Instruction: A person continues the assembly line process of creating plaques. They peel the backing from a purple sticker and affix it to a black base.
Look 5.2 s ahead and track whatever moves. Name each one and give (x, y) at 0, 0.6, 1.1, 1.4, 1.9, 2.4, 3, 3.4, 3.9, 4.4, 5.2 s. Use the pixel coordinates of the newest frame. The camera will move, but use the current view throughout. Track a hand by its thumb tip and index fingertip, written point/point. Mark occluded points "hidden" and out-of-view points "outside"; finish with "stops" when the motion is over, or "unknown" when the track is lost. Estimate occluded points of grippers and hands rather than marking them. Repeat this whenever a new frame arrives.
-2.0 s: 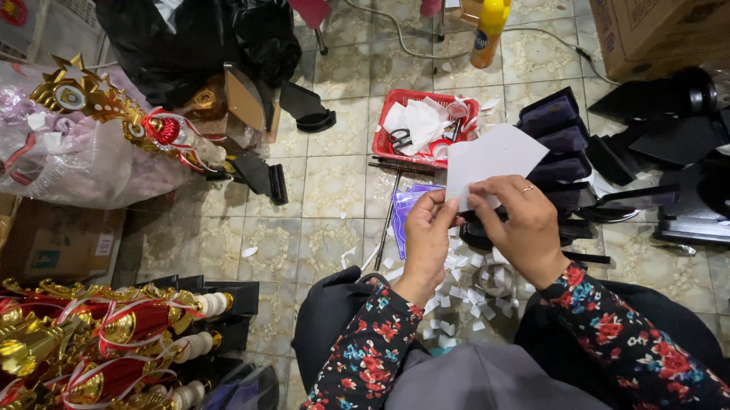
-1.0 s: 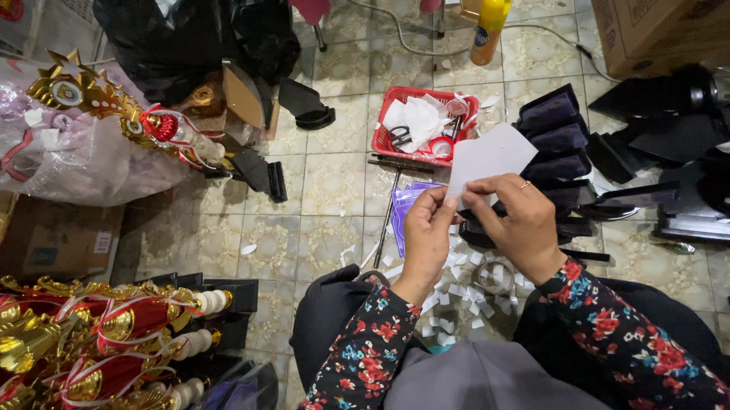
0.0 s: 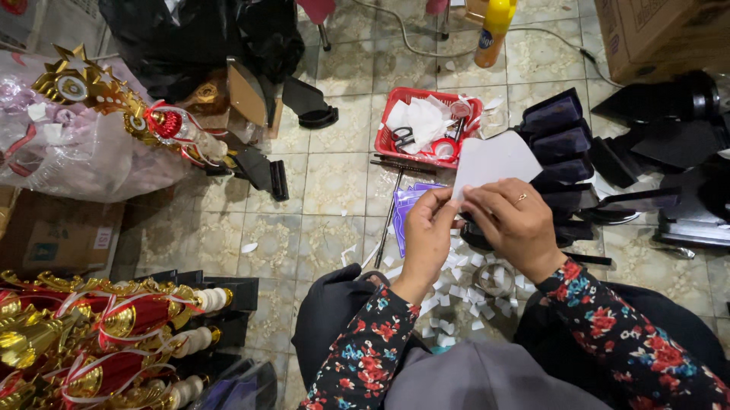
purple sticker with white back: (493, 164) (464, 180) (442, 153) (441, 151) (507, 165) (489, 144) (486, 140) (495, 144) (497, 152) (498, 142) (500, 150)
left hand: (457, 206)/(462, 199) (446, 196)/(441, 186) (411, 185)/(399, 181) (409, 185)/(396, 179) (459, 202)/(467, 192) (446, 205)/(461, 207) (449, 202)/(465, 206) (449, 203)/(463, 203) (451, 205)/(464, 206) (455, 197)/(469, 197) (455, 203)/(467, 206)
right hand: (466, 207)/(470, 200) (461, 227)/(467, 226) (455, 232)/(455, 230) (476, 214)/(487, 186) (468, 203)/(483, 190) (466, 211)/(468, 200) (464, 206)/(465, 194) (468, 206)/(466, 196) (470, 203)/(478, 205) (472, 199)/(477, 199) (471, 203)/(479, 205)

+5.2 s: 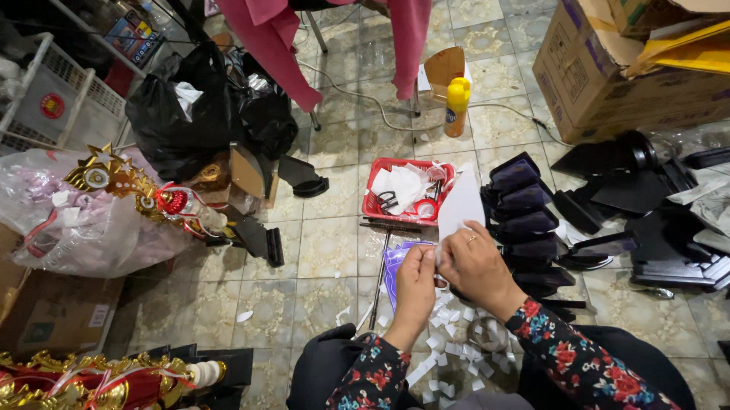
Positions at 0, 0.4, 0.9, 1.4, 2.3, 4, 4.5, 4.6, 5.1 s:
purple sticker with white back: (460, 208) (459, 215) (405, 218) (425, 233) (446, 237) (440, 233) (459, 236) (464, 239) (474, 252)
left hand: (429, 258)/(440, 259) (419, 249)/(436, 251) (403, 239)/(396, 238) (422, 252)/(412, 253) (413, 249)/(418, 245) (453, 344)/(479, 348) (275, 264)/(250, 257) (265, 260)/(241, 255) (250, 242)/(239, 239)
right hand: (440, 256)/(447, 257) (432, 258)/(436, 252) (425, 290)/(428, 285) (467, 244)/(476, 229) (457, 249)/(468, 232) (473, 238)/(478, 235) (489, 248)/(495, 242) (492, 249)/(498, 244) (500, 263)/(504, 257)

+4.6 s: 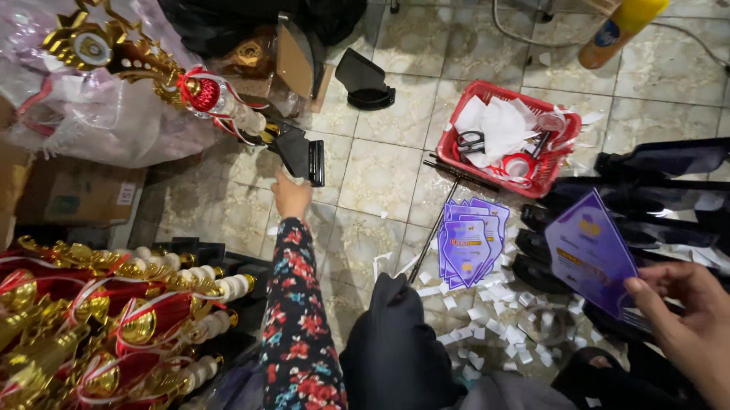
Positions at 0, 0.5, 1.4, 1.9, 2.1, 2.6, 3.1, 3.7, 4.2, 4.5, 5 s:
purple sticker with white back: (591, 254) (588, 264) (579, 267) (570, 267) (568, 272) (566, 344) (693, 304) (675, 267) stops
black plaque base: (300, 154) (303, 154) (392, 186) (388, 187) (404, 197) (575, 291) (675, 321) (646, 285) (649, 284) (651, 284) (655, 287)
left hand: (307, 189)/(279, 174) (290, 159)/(277, 151) (368, 196)/(382, 186) (388, 204)/(377, 196) (396, 201)/(388, 199) (564, 251)/(566, 238) (629, 325)/(637, 297) (585, 293)/(600, 275) (590, 295)/(609, 285) (597, 306)/(611, 284) (605, 313)/(618, 288)
right hand: (635, 287)/(646, 281) (626, 296)/(635, 289) (622, 301)/(631, 291) (615, 307)/(621, 299) (619, 311)/(621, 303) (632, 354)/(631, 356) outside outside outside outside outside

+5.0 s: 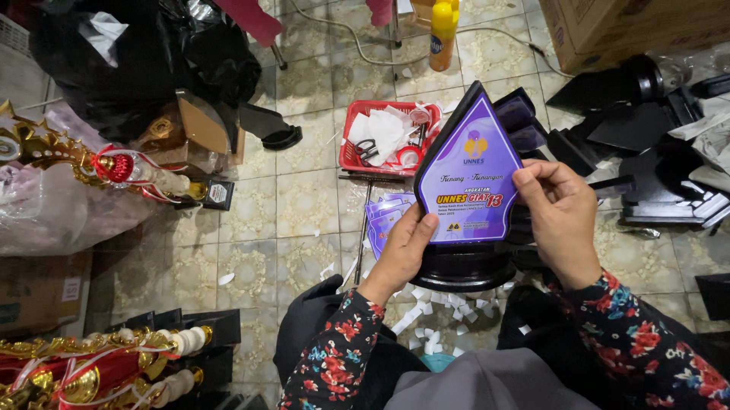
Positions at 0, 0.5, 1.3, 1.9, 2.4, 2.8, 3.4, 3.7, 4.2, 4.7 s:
purple sticker with white back: (469, 175) (468, 180) (460, 178) (470, 174) (530, 244) (653, 232) (629, 68) (567, 73) (519, 103) (507, 111)
black plaque base: (465, 194) (465, 198) (462, 199) (470, 194) (515, 255) (634, 241) (616, 74) (560, 77) (514, 105) (503, 112)
left hand: (434, 221)/(447, 205) (433, 223)/(446, 214) (430, 225)/(443, 210) (455, 237)/(453, 208) (475, 280)/(478, 254) (462, 298)/(471, 266) (454, 273)/(457, 253) (447, 272)/(449, 256) (434, 278)/(432, 268) (425, 295)/(425, 277)
right hand: (521, 178)/(523, 182) (518, 177)/(524, 183) (515, 202)/(508, 193) (505, 248)/(492, 225) (594, 253)/(560, 215) (694, 230)/(699, 201) (652, 65)/(678, 51) (586, 74)/(585, 56) (534, 96)/(531, 85) (517, 83)/(527, 60)

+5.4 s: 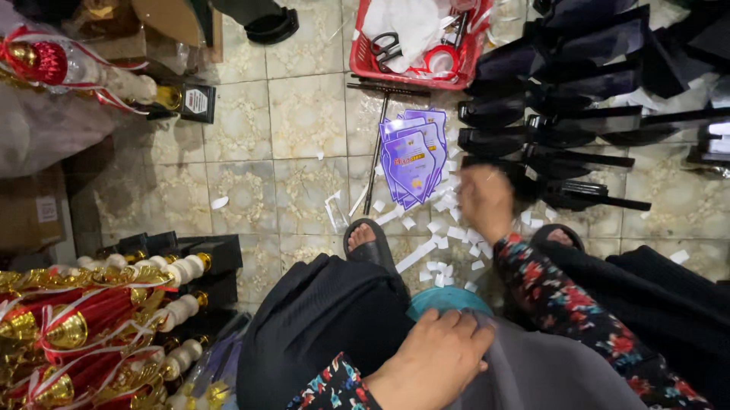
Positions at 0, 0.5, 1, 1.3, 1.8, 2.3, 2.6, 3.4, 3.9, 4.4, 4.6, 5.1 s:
black plaque base: (260, 17) (260, 17) (260, 17) (260, 17) (260, 17) (260, 17) (248, 7) (324, 135) (413, 212) (455, 244) (467, 227) (471, 212)
purple sticker with white back: (409, 161) (409, 161) (409, 161) (409, 161) (401, 156) (406, 165) (414, 152) (504, 136) outside outside outside outside
left hand: (483, 374)/(484, 341) (484, 371)/(490, 333) (554, 310)/(576, 295) (478, 234)/(485, 213) (341, 132)/(336, 112) (223, 42)/outside (226, 18)/outside (254, 58)/(248, 46) (343, 88)/(340, 75) (479, 211)/(483, 202) (475, 216)/(480, 206) (464, 213)/(468, 201)
right hand: (468, 188)/(459, 182) (478, 247)/(466, 236) (482, 242)/(477, 238) (436, 208)/(429, 202) (410, 191)/(424, 157) (425, 183)/(437, 159) (422, 193)/(434, 161) (534, 132)/(534, 102) outside outside outside (728, 178)/outside

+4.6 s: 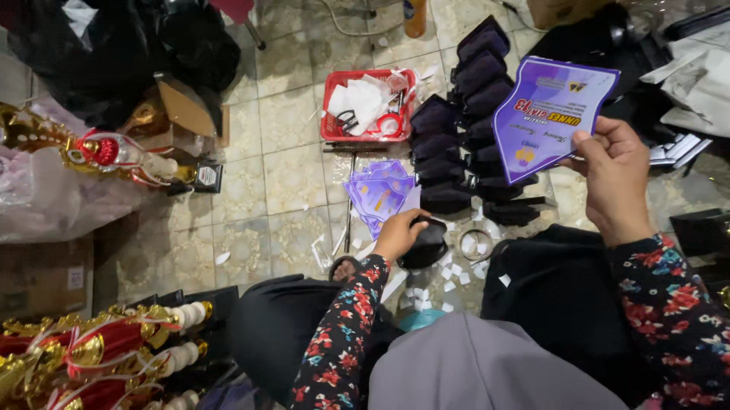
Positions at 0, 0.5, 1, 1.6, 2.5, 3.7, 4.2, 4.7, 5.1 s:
purple sticker with white back: (549, 115) (559, 132) (491, 164) (415, 78) (416, 91) (573, 101) (548, 72) (510, 56) (502, 54)
left hand: (427, 232)/(430, 224) (420, 233)/(423, 223) (411, 215)/(413, 203) (414, 160)/(420, 164) (400, 167)/(408, 181) (418, 169)/(420, 184) (427, 169)/(427, 186) (417, 172)/(419, 184) (409, 180)/(409, 169)
right hand: (578, 143)/(585, 132) (553, 157)/(563, 141) (471, 178)/(469, 165) (434, 188)/(419, 171) (419, 193)/(415, 182) (443, 186)/(437, 170) (438, 182)/(443, 181) (435, 185)/(441, 187) (425, 189)/(431, 185)

